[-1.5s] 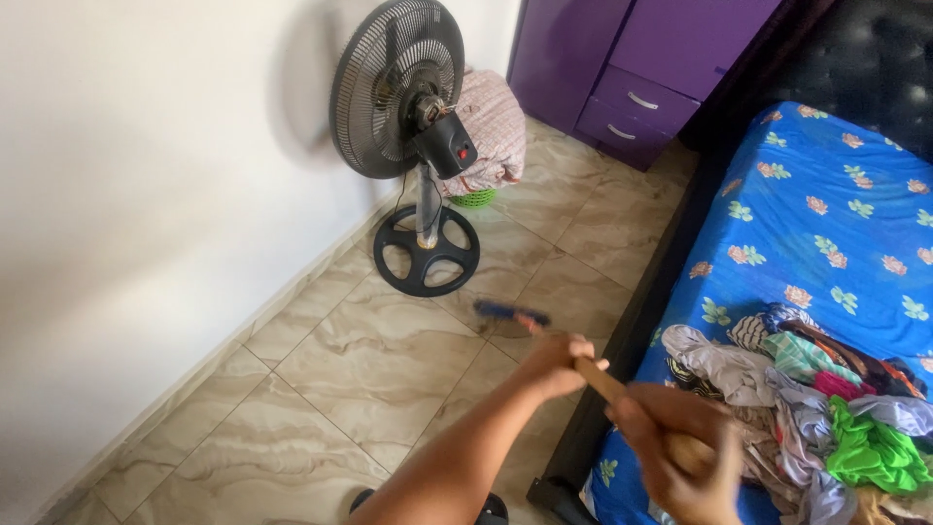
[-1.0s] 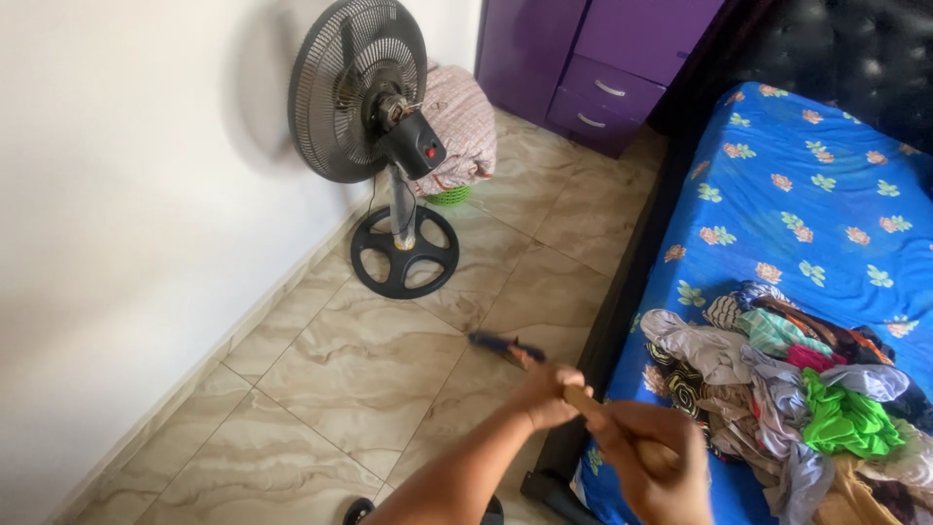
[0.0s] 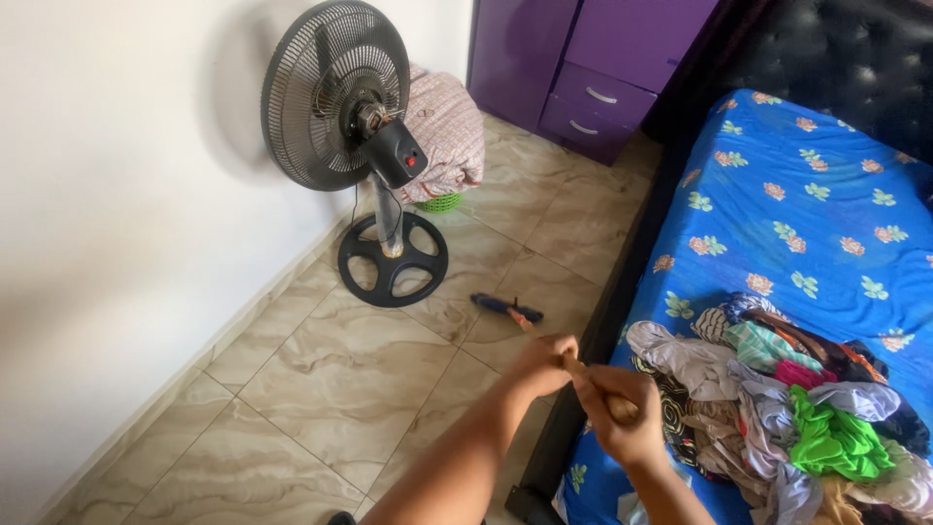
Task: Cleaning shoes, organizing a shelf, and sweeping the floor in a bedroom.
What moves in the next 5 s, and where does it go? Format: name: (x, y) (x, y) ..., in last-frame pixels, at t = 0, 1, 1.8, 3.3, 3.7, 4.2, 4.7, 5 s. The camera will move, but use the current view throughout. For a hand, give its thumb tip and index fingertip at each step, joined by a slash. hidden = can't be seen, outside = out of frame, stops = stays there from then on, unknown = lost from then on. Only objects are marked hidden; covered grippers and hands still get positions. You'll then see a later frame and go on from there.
blue broom with wooden handle: (529, 328) (539, 206) (560, 137) (546, 133) (579, 145) (608, 122) (607, 158) (610, 137)
left hand: (583, 363)/(572, 357) (567, 258)/(569, 254) (619, 187)/(601, 193) (582, 171)/(577, 170) (644, 165)/(625, 184) (622, 181)/(633, 169) (647, 194)/(635, 202) (661, 168)/(645, 181)
right hand: (579, 377)/(578, 379) (547, 229)/(552, 234) (625, 140)/(619, 151) (611, 147)/(629, 146) (708, 96)/(703, 98) (619, 162)/(629, 161) (656, 165)/(661, 167) (700, 127)/(699, 130)

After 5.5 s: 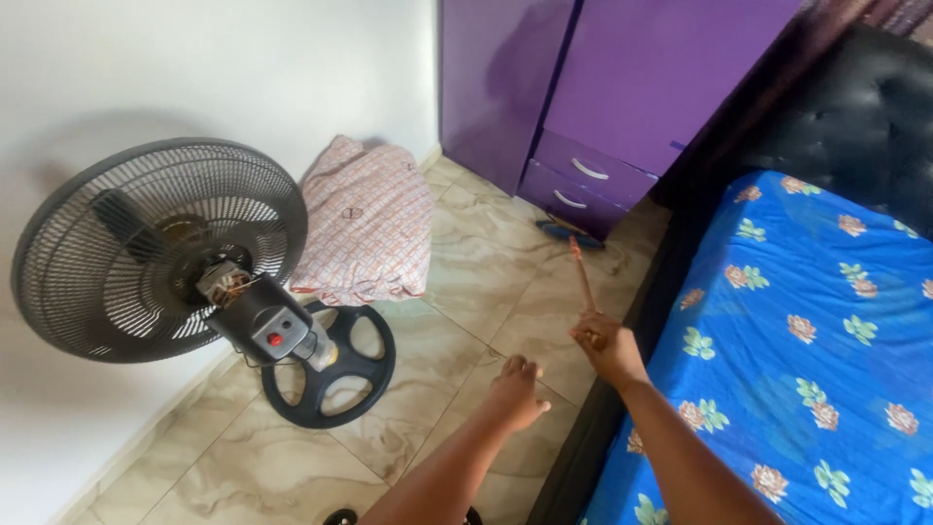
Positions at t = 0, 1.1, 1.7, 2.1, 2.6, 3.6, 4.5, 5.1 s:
blue broom with wooden handle: (582, 271) (526, 334) (531, 374) (541, 393) (528, 331) (523, 328) (496, 408) (464, 417)
left hand: (547, 406)/(537, 371) (578, 368)/(573, 362) (587, 442)/(568, 448) (650, 458)/(645, 438) (563, 399)/(557, 392) (596, 365)/(569, 373) (612, 426)/(601, 425) (569, 427)/(546, 442)
right hand: (573, 333)/(577, 328) (575, 430)/(575, 435) (552, 507)/(567, 522) (670, 490)/(653, 473) (537, 427)/(551, 440) (571, 429)/(576, 434) (667, 451)/(642, 454) (587, 483)/(573, 480)

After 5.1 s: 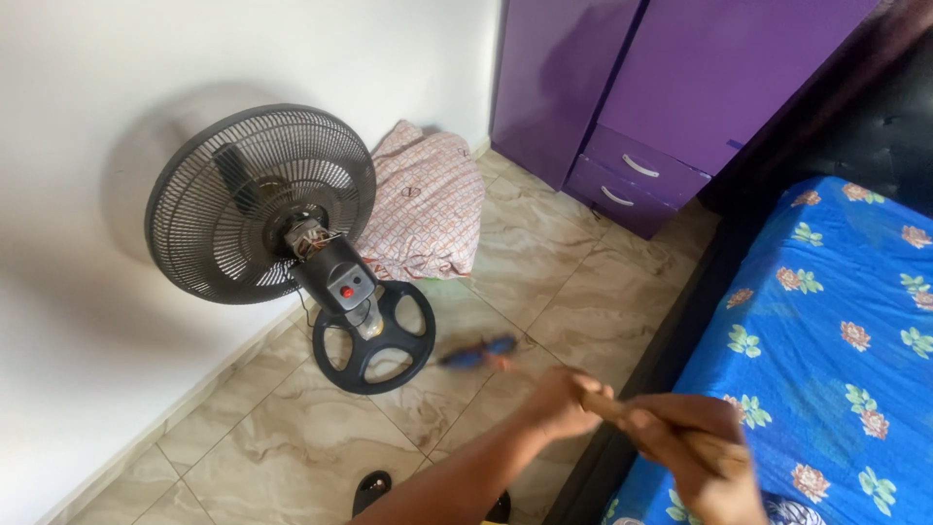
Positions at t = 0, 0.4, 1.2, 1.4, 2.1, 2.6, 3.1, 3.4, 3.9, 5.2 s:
blue broom with wooden handle: (516, 369) (530, 367) (564, 392) (568, 379) (574, 344) (581, 369) (600, 286) (606, 339) (619, 274) (585, 227)
left hand: (611, 391)/(587, 404) (638, 391)/(618, 400) (659, 431)/(644, 423) (685, 416)/(676, 407) (649, 409)/(631, 400) (717, 429)/(707, 416) (622, 344)/(623, 340) (655, 447)/(637, 420) (718, 333)/(716, 323) (623, 296)/(612, 291)
right hand: (637, 420)/(622, 418) (707, 416)/(690, 417) (686, 420)/(667, 414) (759, 395)/(736, 400) (638, 422)/(634, 407) (812, 409)/(781, 416) (612, 347)/(613, 353) (644, 431)/(647, 417) (737, 322)/(732, 327) (623, 278)/(621, 280)

